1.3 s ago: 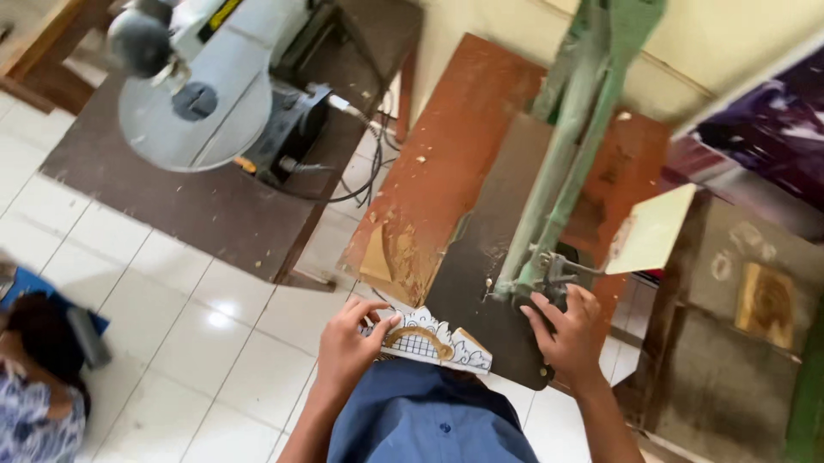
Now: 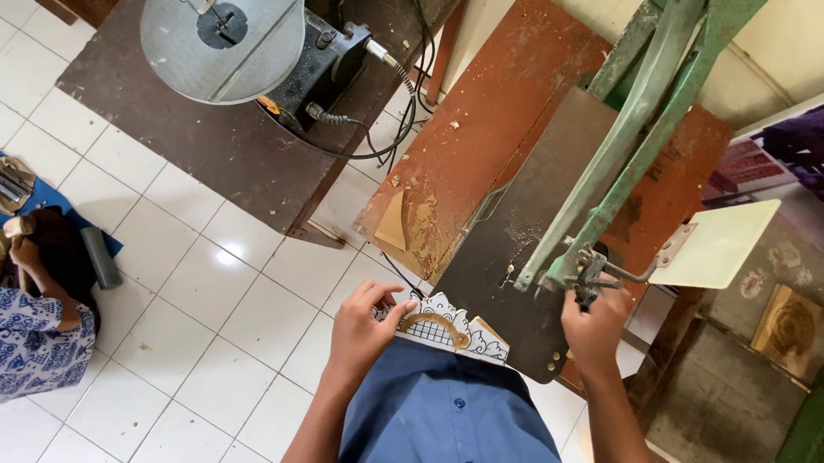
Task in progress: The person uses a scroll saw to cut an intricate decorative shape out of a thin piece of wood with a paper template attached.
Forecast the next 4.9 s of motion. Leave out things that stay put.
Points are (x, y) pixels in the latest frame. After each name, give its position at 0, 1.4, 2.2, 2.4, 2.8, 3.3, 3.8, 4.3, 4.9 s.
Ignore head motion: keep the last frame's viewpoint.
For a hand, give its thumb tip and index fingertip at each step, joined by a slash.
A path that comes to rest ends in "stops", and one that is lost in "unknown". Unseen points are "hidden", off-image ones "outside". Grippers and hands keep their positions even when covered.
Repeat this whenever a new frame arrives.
wood piece with decorative paper template: (438, 329) (437, 328) (443, 322) (442, 322) (442, 322) (445, 319) (445, 311) stops
left hand: (413, 304)/(403, 291) (414, 302)/(405, 289) (422, 295)/(414, 287) (420, 295)/(413, 288) (421, 298)/(413, 283) (424, 293)/(415, 278) (424, 285)/(415, 272) stops
right hand: (579, 286)/(583, 277) (533, 271)/(527, 263) (597, 318)/(590, 315) (612, 313)/(609, 311) (593, 275)/(597, 264) (582, 316)/(571, 317) (569, 317)/(560, 315) stops

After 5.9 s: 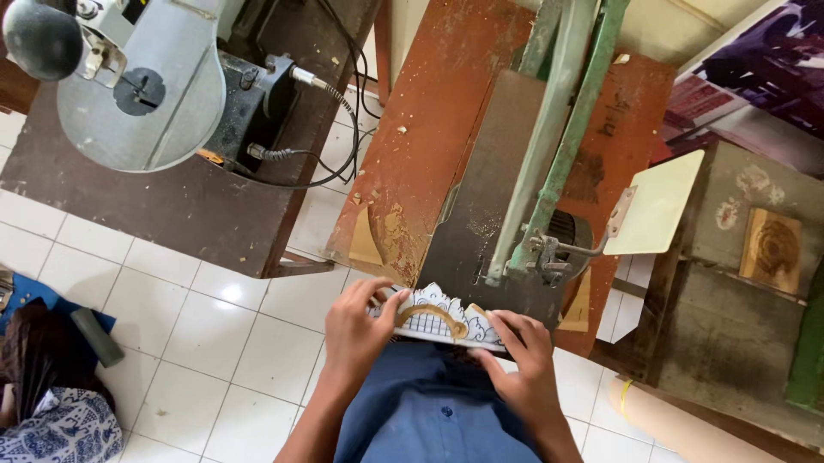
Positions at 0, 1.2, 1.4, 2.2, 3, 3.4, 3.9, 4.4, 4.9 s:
wood piece with decorative paper template: (431, 318) (441, 283) (443, 284) (453, 301) (467, 309) (470, 311) (474, 310) stops
left hand: (405, 293)/(394, 291) (437, 264)/(408, 252) (436, 267)/(403, 267) (440, 329)/(426, 279) (441, 348)/(432, 293) (449, 354)/(433, 299) (456, 356)/(436, 302) (464, 359)/(442, 303) (468, 360)/(442, 306)
right hand: (472, 351)/(489, 317) (468, 324)/(483, 302) (480, 320)/(489, 298) (448, 341)/(511, 283) (447, 356)/(507, 280) (443, 371)/(505, 281) (452, 373)/(504, 276) (460, 369)/(504, 273) (464, 368)/(505, 269)

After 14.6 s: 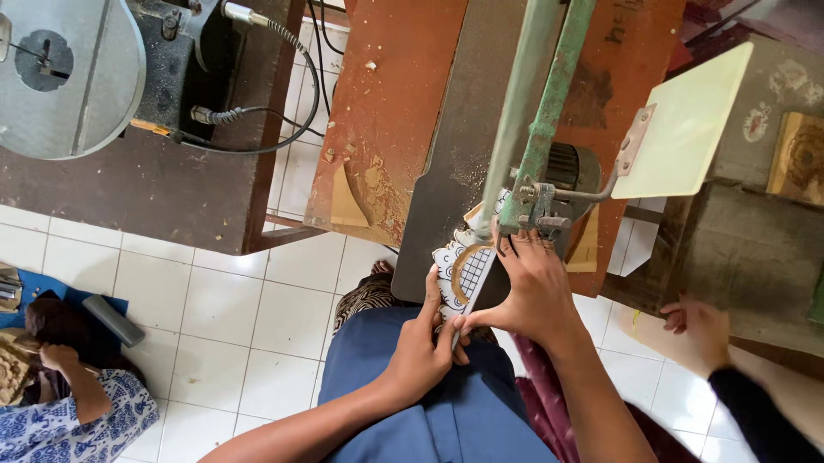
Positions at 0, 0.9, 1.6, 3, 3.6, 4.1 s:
wood piece with decorative paper template: (469, 264) (459, 278) (468, 368) (429, 262) (428, 248) (427, 243)
left hand: (458, 324)/(433, 266) (434, 327)/(429, 268) (403, 394)/(431, 324) (396, 247)/(387, 232) (392, 228)/(377, 221) (411, 249)/(396, 200)
right hand: (456, 326)/(492, 223) (449, 331)/(494, 242) (519, 379)/(548, 345) (475, 310)/(489, 297) (485, 302)/(484, 284) (494, 284)/(483, 267)

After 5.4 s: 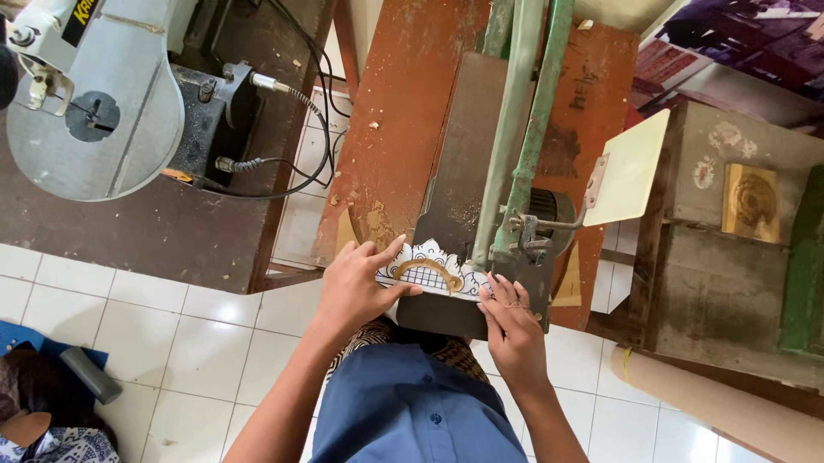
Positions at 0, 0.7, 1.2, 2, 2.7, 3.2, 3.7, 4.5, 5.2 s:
wood piece with decorative paper template: (429, 271) (430, 268) (429, 265) (432, 259) (432, 261) (433, 258) (433, 255) (434, 250) (437, 246)
left hand: (421, 290)/(403, 238) (420, 287)/(412, 230) (420, 283)/(413, 226) (421, 280)/(412, 224) (422, 277)/(412, 222) (421, 275)/(414, 219) (421, 273)/(417, 217) (420, 268)/(421, 215) (420, 258)/(427, 200)

